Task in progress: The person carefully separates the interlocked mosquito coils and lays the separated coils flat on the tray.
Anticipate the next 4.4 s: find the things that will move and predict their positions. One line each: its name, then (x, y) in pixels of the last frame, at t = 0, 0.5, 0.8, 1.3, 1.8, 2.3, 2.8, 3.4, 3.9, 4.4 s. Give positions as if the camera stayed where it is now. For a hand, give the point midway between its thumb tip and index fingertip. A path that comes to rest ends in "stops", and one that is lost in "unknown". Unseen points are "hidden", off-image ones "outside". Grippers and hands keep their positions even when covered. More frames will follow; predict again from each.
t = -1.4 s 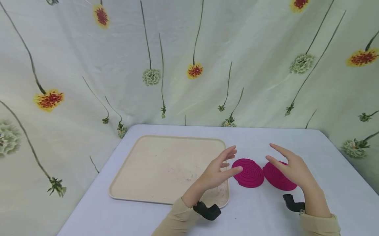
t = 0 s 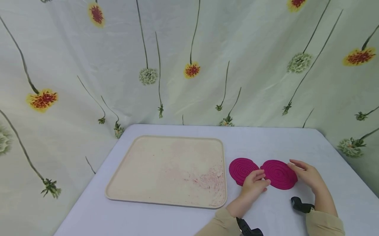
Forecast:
magenta spiral mosquito coil: (279, 174) (280, 174) (281, 175) (274, 162) (246, 150) (230, 147) (228, 148) (225, 145) (227, 147) (228, 150)
magenta spiral mosquito coil: (280, 174) (281, 174) (282, 175) (275, 162) (247, 150) (231, 147) (230, 148) (226, 145) (228, 147) (229, 150)
left hand: (260, 176) (263, 178) (263, 179) (258, 171) (227, 152) (209, 147) (216, 150) (215, 148) (217, 148) (219, 148)
right hand: (281, 161) (284, 164) (282, 168) (278, 157) (253, 145) (233, 145) (225, 148) (219, 150) (222, 147) (223, 149)

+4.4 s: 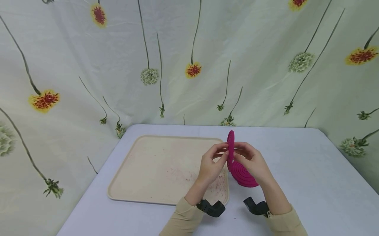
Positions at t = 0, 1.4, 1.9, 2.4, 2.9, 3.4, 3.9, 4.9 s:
magenta spiral mosquito coil: (230, 150) (230, 160) (229, 160) (231, 161) (229, 161) (230, 160) (229, 159) (228, 156)
magenta spiral mosquito coil: (232, 150) (232, 160) (232, 160) (233, 161) (232, 161) (233, 160) (233, 159) (237, 156)
left hand: (221, 148) (221, 155) (220, 155) (221, 158) (220, 158) (221, 157) (220, 151) (219, 151)

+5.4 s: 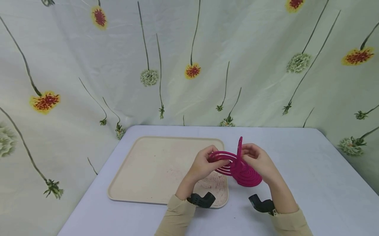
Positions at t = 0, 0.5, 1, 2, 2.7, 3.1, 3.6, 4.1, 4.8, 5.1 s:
magenta spiral mosquito coil: (224, 163) (218, 156) (215, 162) (218, 148) (219, 153) (221, 145) (221, 170) (223, 151) (223, 158) (223, 164)
magenta spiral mosquito coil: (239, 155) (237, 151) (238, 166) (239, 148) (237, 153) (243, 144) (243, 165) (239, 150) (239, 163) (240, 170)
left hand: (215, 160) (209, 150) (204, 149) (207, 146) (209, 149) (209, 145) (208, 166) (210, 151) (209, 158) (210, 163)
right hand: (233, 151) (236, 148) (233, 161) (236, 147) (234, 155) (237, 147) (237, 164) (235, 151) (234, 158) (234, 166)

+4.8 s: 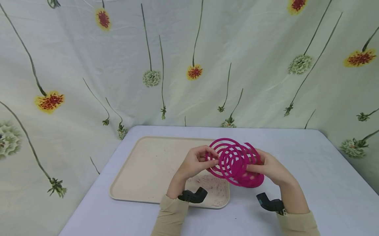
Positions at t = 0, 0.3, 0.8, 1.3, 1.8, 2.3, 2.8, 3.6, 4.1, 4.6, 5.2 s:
magenta spiral mosquito coil: (224, 158) (225, 164) (225, 153) (225, 143) (223, 164) (223, 150) (222, 150) (225, 143) (221, 160) (222, 148) (222, 153)
magenta spiral mosquito coil: (240, 164) (241, 171) (241, 156) (244, 145) (243, 166) (241, 150) (241, 152) (243, 145) (237, 168) (240, 151) (240, 158)
left hand: (210, 158) (211, 163) (212, 152) (212, 145) (211, 161) (211, 147) (210, 148) (211, 143) (210, 152) (209, 143) (208, 147)
right hand: (236, 159) (236, 166) (238, 154) (241, 144) (239, 164) (237, 150) (236, 151) (239, 145) (234, 161) (236, 149) (234, 154)

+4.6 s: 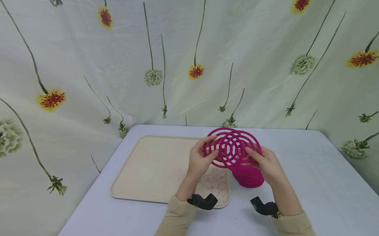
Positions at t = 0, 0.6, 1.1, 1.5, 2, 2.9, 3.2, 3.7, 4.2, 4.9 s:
magenta spiral mosquito coil: (223, 148) (223, 153) (224, 158) (226, 150) (229, 152) (228, 149) (230, 143) (225, 168) (220, 152) (221, 161)
magenta spiral mosquito coil: (242, 151) (241, 158) (241, 161) (245, 151) (247, 150) (249, 146) (253, 141) (246, 163) (242, 150) (246, 159)
left hand: (210, 143) (210, 147) (211, 151) (212, 145) (212, 144) (211, 144) (212, 143) (215, 159) (209, 146) (209, 152)
right hand: (237, 149) (236, 154) (237, 156) (240, 147) (244, 146) (247, 143) (252, 140) (241, 157) (237, 149) (239, 159)

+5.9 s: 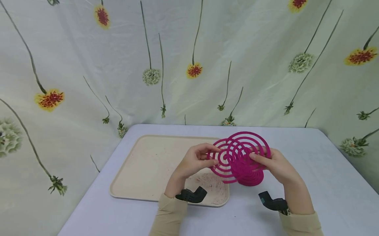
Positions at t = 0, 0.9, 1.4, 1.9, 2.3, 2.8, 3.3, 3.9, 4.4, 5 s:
magenta spiral mosquito coil: (226, 159) (223, 139) (221, 166) (224, 143) (219, 148) (220, 157) (220, 141) (219, 141) (212, 144) (199, 143)
magenta spiral mosquito coil: (249, 153) (245, 141) (241, 168) (245, 144) (243, 146) (242, 157) (245, 141) (244, 142) (241, 145) (225, 149)
left hand: (211, 154) (206, 144) (211, 159) (209, 143) (209, 148) (212, 155) (209, 141) (209, 141) (202, 142) (186, 138)
right hand: (241, 156) (239, 146) (237, 161) (242, 144) (241, 144) (237, 152) (243, 139) (247, 136) (245, 141) (233, 144)

